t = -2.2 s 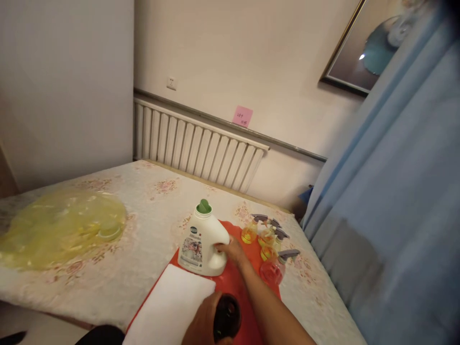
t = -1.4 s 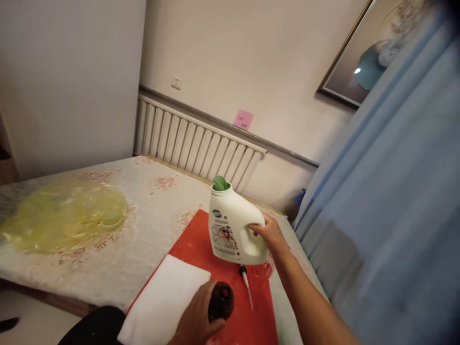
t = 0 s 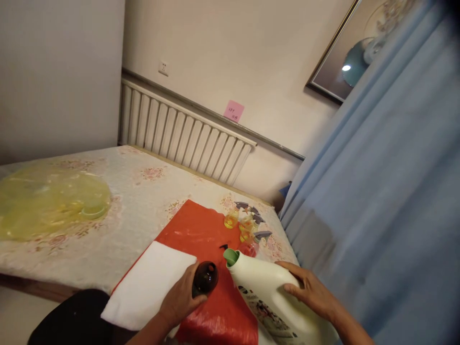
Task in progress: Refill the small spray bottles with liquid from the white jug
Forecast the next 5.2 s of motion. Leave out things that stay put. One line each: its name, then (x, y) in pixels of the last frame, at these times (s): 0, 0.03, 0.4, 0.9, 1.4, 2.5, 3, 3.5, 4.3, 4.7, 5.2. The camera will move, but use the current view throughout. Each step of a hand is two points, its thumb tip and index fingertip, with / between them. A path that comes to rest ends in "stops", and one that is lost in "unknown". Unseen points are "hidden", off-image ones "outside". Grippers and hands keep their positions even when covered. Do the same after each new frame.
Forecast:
white jug with green spout: (276, 297) (276, 297) (273, 299) (269, 297) (267, 292) (265, 288) (265, 288) (264, 287) stops
right hand: (282, 284)/(273, 265) (282, 283)/(273, 264) (278, 283)/(268, 267) (272, 281)/(262, 268) (269, 279)/(258, 265) (266, 274)/(260, 269) (268, 275)/(255, 261) (266, 272)/(255, 261) (265, 270)/(255, 261) stops

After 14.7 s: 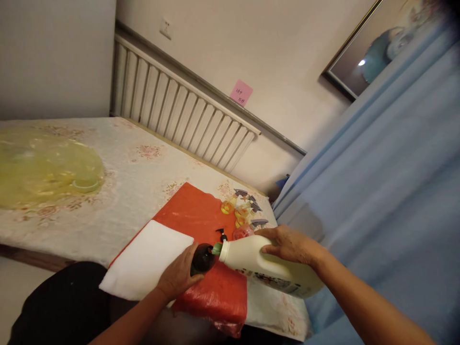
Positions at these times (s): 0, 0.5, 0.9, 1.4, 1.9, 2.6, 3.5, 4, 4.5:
white jug with green spout: (262, 262) (262, 262) (262, 261) (262, 261) (262, 261) (263, 270) (219, 201) (186, 204) (186, 205)
right hand: (263, 251)/(252, 240) (263, 250)/(252, 238) (263, 250)/(251, 238) (263, 250)/(252, 239) (263, 249)/(251, 239) (266, 256)/(255, 245) (238, 209)/(236, 200) (201, 211)/(202, 205) (226, 216)/(227, 213)

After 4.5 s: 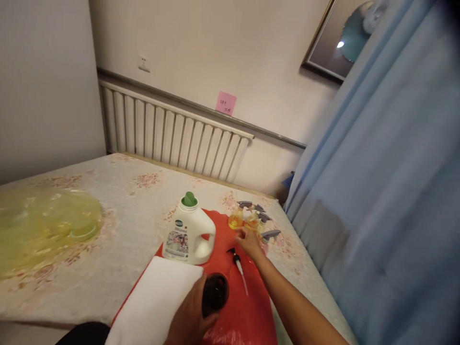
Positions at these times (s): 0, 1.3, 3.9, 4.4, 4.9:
black pump head with white tube: (236, 258) (248, 246) (222, 279) stops
right hand: (233, 235)/(234, 231) (244, 253)/(242, 243) (223, 287)/(218, 276) stops

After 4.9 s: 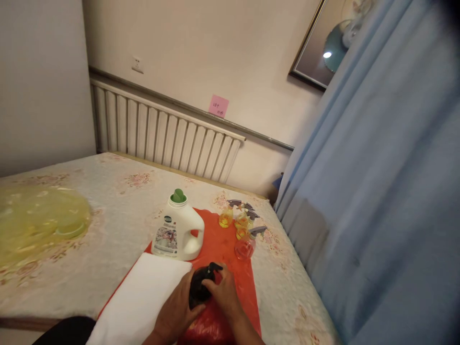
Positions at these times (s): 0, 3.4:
small dark brown bottle: (201, 287) (231, 232)
black pump head with white tube: (211, 272) (236, 219)
left hand: (198, 302)/(196, 270) (179, 281)/(182, 278)
right hand: (208, 280)/(207, 270) (254, 293)/(249, 285)

